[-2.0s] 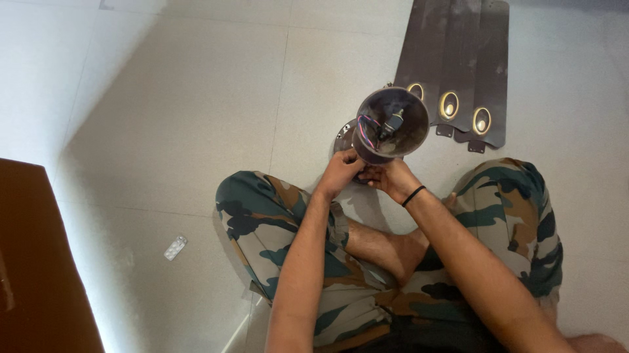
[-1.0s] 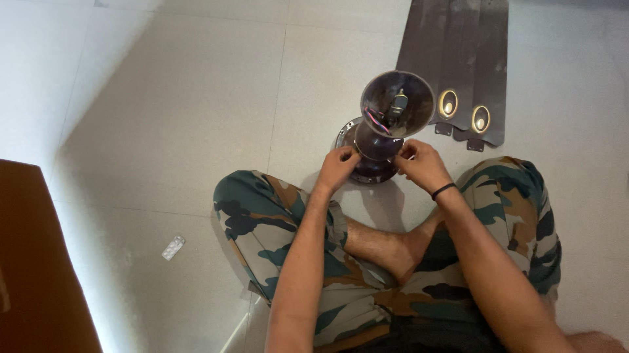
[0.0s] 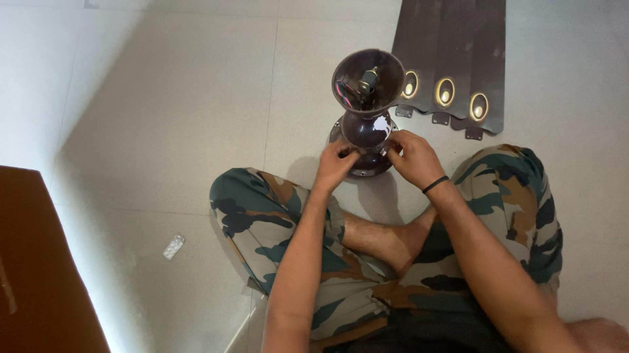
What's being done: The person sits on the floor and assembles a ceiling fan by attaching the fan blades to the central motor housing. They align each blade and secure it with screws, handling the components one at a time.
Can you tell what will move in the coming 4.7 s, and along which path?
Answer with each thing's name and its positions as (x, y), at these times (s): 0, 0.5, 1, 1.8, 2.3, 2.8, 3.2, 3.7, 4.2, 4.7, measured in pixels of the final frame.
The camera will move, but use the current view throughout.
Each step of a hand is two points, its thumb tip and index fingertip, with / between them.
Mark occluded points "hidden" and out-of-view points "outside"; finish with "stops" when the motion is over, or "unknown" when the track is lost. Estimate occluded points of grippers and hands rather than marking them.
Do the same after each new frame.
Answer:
left hand: (359, 152)/(358, 145) (355, 150)/(356, 150) (364, 151)/(342, 125) (364, 145)/(359, 141) (362, 143)/(356, 136) (363, 145)/(359, 138) (364, 145)/(361, 137) (369, 148)/(365, 150) (367, 152)/(362, 138) (372, 159)/(366, 146)
right hand: (390, 148)/(389, 142) (381, 158)/(389, 156) (392, 153)/(392, 150) (379, 146)/(381, 145) (396, 140)/(394, 133) (395, 136)/(389, 149) (392, 140)/(385, 154) (382, 160)/(385, 153) (383, 152)/(388, 148) (382, 153)/(387, 147)

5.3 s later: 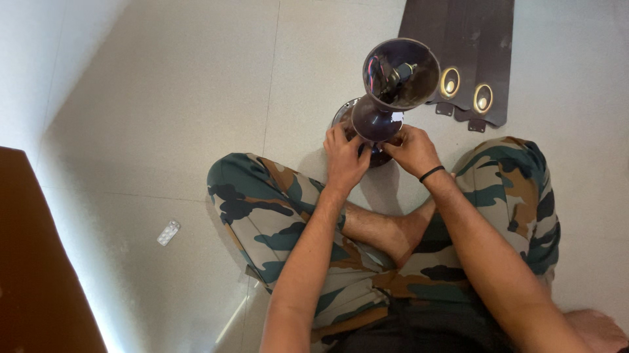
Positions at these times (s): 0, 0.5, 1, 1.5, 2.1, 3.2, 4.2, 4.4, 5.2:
right hand: (382, 145)/(390, 138) (381, 146)/(389, 139) (382, 145)/(390, 139) (382, 145)/(390, 139) (383, 146)/(391, 138) (381, 148)/(385, 142) (388, 138)/(390, 130) (388, 141)/(389, 136) (397, 127)/(394, 124)

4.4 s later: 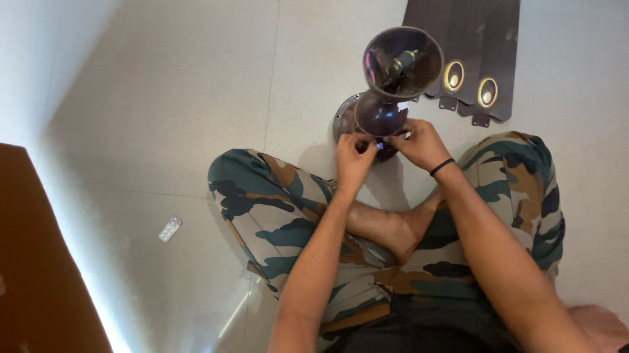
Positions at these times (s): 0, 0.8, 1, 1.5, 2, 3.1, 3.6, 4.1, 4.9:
dark brown fan motor with downrod and canopies: (381, 106) (371, 104) (369, 104) (371, 103) (371, 98) (373, 103) (377, 106) (376, 95) (377, 106)
left hand: (374, 143)/(369, 141) (371, 136)/(364, 137) (371, 136)/(362, 136) (358, 131)/(355, 130) (357, 126)/(356, 125) (352, 124)/(354, 122) (353, 125)/(354, 123) (359, 126)/(358, 123) (356, 131)/(360, 126)
right hand: (388, 138)/(390, 133) (398, 124)/(395, 121) (394, 127)/(392, 124) (389, 138)/(385, 134) (389, 128)/(383, 129) (397, 128)/(390, 128) (391, 141)/(384, 138) (392, 121)/(389, 126) (409, 105)/(402, 111)

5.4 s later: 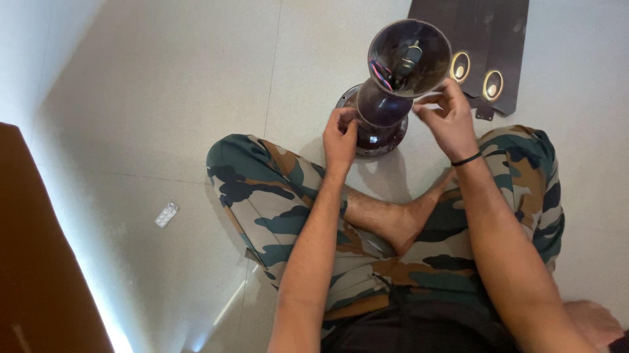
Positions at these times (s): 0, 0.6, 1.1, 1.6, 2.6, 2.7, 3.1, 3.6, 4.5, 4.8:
dark brown fan motor with downrod and canopies: (384, 98) (385, 98) (384, 103) (383, 106) (391, 104) (391, 107) (382, 106) (385, 108) (406, 119) (402, 115)
left hand: (354, 120)/(355, 112) (351, 116)/(353, 111) (342, 117)/(340, 118) (348, 127)/(332, 116) (375, 154)/(359, 146) (373, 150)/(361, 147) (351, 130)/(336, 120) (356, 137)/(341, 137) (392, 162)/(385, 158) (389, 159)/(389, 159)
right hand: (414, 107)/(423, 83) (384, 130)/(410, 84) (395, 138)/(419, 88) (396, 148)/(405, 117) (394, 139)/(401, 96) (402, 143)/(412, 105) (406, 128)/(417, 111) (410, 114)/(408, 104) (404, 94)/(402, 85) (384, 101)/(380, 95)

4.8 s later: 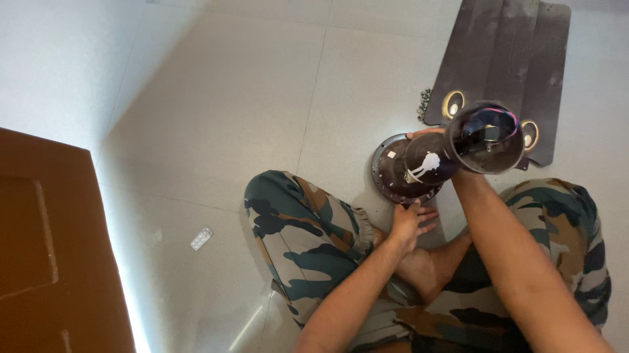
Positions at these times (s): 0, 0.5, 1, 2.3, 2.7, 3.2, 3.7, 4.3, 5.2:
dark brown fan motor with downrod and canopies: (432, 158) (432, 159) (431, 154) (431, 148) (428, 149) (418, 160) (411, 158) (400, 137) (405, 126)
left hand: (418, 200)/(419, 199) (410, 199)/(417, 201) (370, 180)/(366, 177) (407, 195)/(414, 200) (402, 195)/(409, 198) (382, 191)/(383, 191) (383, 188)/(379, 186) (380, 174)/(373, 173) (382, 168)/(377, 166)
right hand: (415, 143)/(410, 137) (443, 181)/(440, 178) (444, 168)/(440, 164) (449, 160)/(447, 157) (430, 236)/(424, 208) (445, 184)/(445, 179) (444, 177)/(441, 173) (431, 165)/(436, 141) (426, 160)/(426, 158)

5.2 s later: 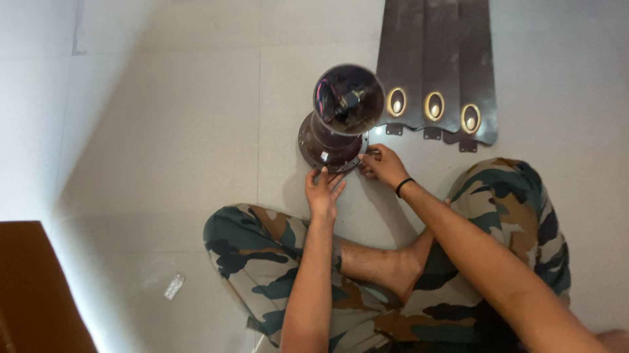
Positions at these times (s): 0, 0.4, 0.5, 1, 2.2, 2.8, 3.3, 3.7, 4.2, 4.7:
dark brown fan motor with downrod and canopies: (338, 125) (339, 124) (338, 125) (337, 125) (333, 119) (335, 119) (337, 116) stops
brown fan blade with gold oval: (401, 54) (402, 50) (400, 51) (399, 51) (467, 74) (490, 80) (496, 76) (491, 86) (495, 99) (479, 113)
left hand: (324, 169)/(322, 168) (322, 168)/(321, 167) (322, 168)/(320, 167) (322, 167)/(320, 166) (323, 168)/(325, 168) (325, 165)/(330, 169) (330, 163)/(337, 169) (337, 163)/(343, 169) (326, 162)/(331, 168) (330, 163)/(335, 170)
right hand: (363, 154)/(365, 151) (407, 124)/(425, 114) (411, 119)/(432, 110) (409, 123)/(419, 116) (437, 142)/(446, 136) (447, 141)/(457, 135) (446, 140)/(456, 134) (438, 141)/(450, 138) (441, 139)/(450, 140) (411, 146)/(415, 143)

